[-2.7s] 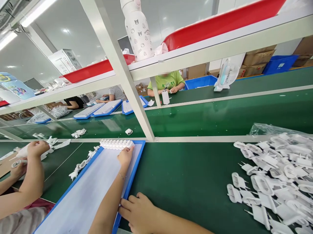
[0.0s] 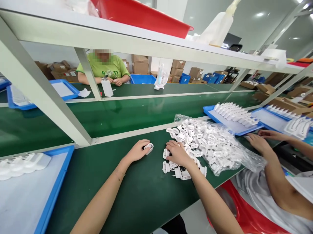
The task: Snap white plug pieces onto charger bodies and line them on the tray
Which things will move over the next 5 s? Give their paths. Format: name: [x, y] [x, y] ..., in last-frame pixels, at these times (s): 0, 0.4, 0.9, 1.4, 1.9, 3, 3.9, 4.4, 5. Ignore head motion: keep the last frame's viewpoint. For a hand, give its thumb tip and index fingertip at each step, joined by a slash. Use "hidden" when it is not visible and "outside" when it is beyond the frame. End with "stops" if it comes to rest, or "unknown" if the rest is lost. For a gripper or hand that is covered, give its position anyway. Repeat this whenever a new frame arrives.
white charger body: [149, 148] [151, 151] [151, 149] [151, 149] [151, 151] [25, 178] [34, 170] hidden hidden
white two-pin plug piece: [166, 154] [168, 146] [156, 144] [152, 146] [152, 147] [24, 173] [34, 165] hidden hidden
left hand: [150, 148]/[152, 145] [151, 153]/[156, 149] [153, 153]/[153, 150] [154, 154]/[151, 152] [151, 150]/[153, 150] [40, 179]/[24, 183] [49, 166]/[33, 171] [133, 135]/[133, 141] [141, 143]/[141, 146]
right hand: [169, 155]/[167, 152] [168, 144]/[166, 142] [156, 145]/[155, 144] [152, 147]/[150, 147] [151, 149]/[152, 149] [123, 195]/[115, 188] [125, 189]/[123, 194] [128, 160]/[135, 168] [126, 167]/[130, 172]

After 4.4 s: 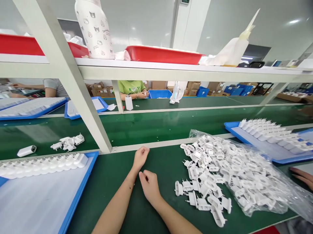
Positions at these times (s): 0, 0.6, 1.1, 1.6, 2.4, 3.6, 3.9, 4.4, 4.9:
bunch of white plug pieces: [72, 141] [72, 141] [72, 141] [72, 141] [72, 141] [129, 132] [133, 130] [250, 147] hidden
left hand: [147, 146]/[147, 152] [154, 155]/[153, 159] [153, 155]/[154, 159] [152, 154]/[153, 158] [153, 154]/[154, 159] [133, 134]/[131, 128] [135, 134]/[134, 131] [211, 153]/[212, 148] [186, 128]/[186, 121]
right hand: [140, 171]/[146, 180] [138, 177]/[141, 184] [138, 179]/[141, 184] [137, 179]/[140, 185] [137, 179]/[138, 184] [133, 182]/[135, 185] [132, 184]/[135, 183] [135, 179]/[137, 174] [132, 186]/[131, 176]

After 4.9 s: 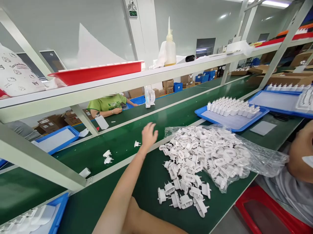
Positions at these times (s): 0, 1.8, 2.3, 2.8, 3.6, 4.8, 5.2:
small bunch of white plug pieces: [107, 157] [178, 143] hidden hidden hidden hidden hidden
white charger body: [85, 173] [85, 173] [120, 156] [123, 176] [126, 178] [127, 179] [129, 182]
white two-pin plug piece: hidden hidden hidden [171, 151] [155, 159] [137, 170] [137, 172]
left hand: [157, 133]/[155, 126] [182, 143]/[184, 135] [124, 156]/[123, 149] [135, 166]/[139, 158] [142, 178]/[142, 172] [138, 172]/[139, 172] [137, 176]/[139, 173]
right hand: [106, 224]/[106, 212] [294, 108]/[290, 130] [131, 188]/[131, 185] [175, 155]/[171, 156] [159, 157]/[158, 155] [142, 170]/[141, 170] [144, 173]/[142, 171]

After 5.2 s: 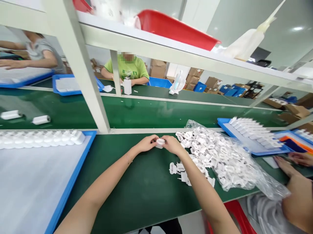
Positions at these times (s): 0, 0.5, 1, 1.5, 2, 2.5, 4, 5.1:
white charger body: [160, 144] [74, 141] [79, 141] [86, 138] hidden hidden hidden hidden
white two-pin plug piece: [160, 140] [75, 138] [80, 136] [87, 134] hidden hidden hidden hidden
white charger body: [42, 120] [42, 120] [42, 120] [42, 120] [42, 120] [42, 120] [42, 120] [167, 139]
left hand: [160, 143]/[161, 142] [88, 142]/[80, 142] [85, 143]/[79, 145] [95, 140]/[92, 147] [143, 132]/[140, 140] [136, 130]/[136, 136] [132, 122]/[133, 123] [162, 145]/[163, 140]
right hand: [164, 144]/[162, 142] [129, 161]/[127, 157] [124, 175]/[121, 175] [124, 174]/[122, 175] [134, 161]/[128, 164] [131, 164]/[127, 167] [128, 169]/[126, 172] [174, 168]/[172, 162]

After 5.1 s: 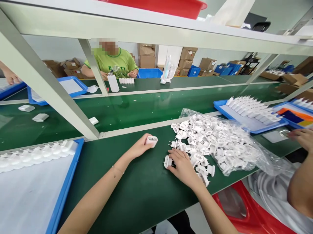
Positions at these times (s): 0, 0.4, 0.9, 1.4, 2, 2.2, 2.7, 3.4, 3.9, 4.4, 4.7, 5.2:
white charger body: [152, 140] [151, 151] [148, 151] [149, 152] [151, 152] [153, 152] [147, 173] stops
white two-pin plug piece: [168, 162] [168, 150] [161, 147] [154, 148] [153, 149] [154, 148] [147, 170] stops
white charger body: [93, 121] [93, 121] [93, 121] [93, 121] [93, 121] [93, 121] [133, 115] [149, 146] [145, 147] [142, 146] [142, 146] [138, 148]
white two-pin plug piece: hidden hidden hidden hidden hidden hidden hidden [173, 140] [165, 135] [162, 137] [159, 136] [153, 142]
left hand: [154, 143]/[155, 138] [154, 156]/[158, 150] [153, 156]/[156, 152] [154, 156]/[155, 154] [151, 150]/[153, 150] [152, 151]/[152, 152] [137, 116]/[133, 111] [156, 151]/[154, 140] [158, 151]/[155, 137] [152, 148]/[153, 136] [152, 149]/[153, 144] [153, 149]/[154, 144]
right hand: [170, 164]/[168, 158] [167, 152]/[169, 154] [160, 147]/[162, 148] [156, 149]/[155, 148] [155, 150]/[155, 151] [155, 150]/[155, 150] [159, 169]/[157, 155] [172, 141]/[171, 140] [166, 134]/[168, 134] [161, 136]/[160, 134] [160, 138]/[159, 136] [154, 142]/[152, 142]

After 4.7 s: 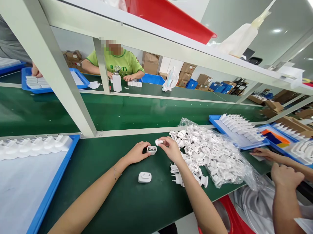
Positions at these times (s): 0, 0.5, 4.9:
white two-pin plug piece: [159, 142] [152, 147] hidden
right hand: [160, 143]/[159, 142] [154, 147]/[152, 147] unknown

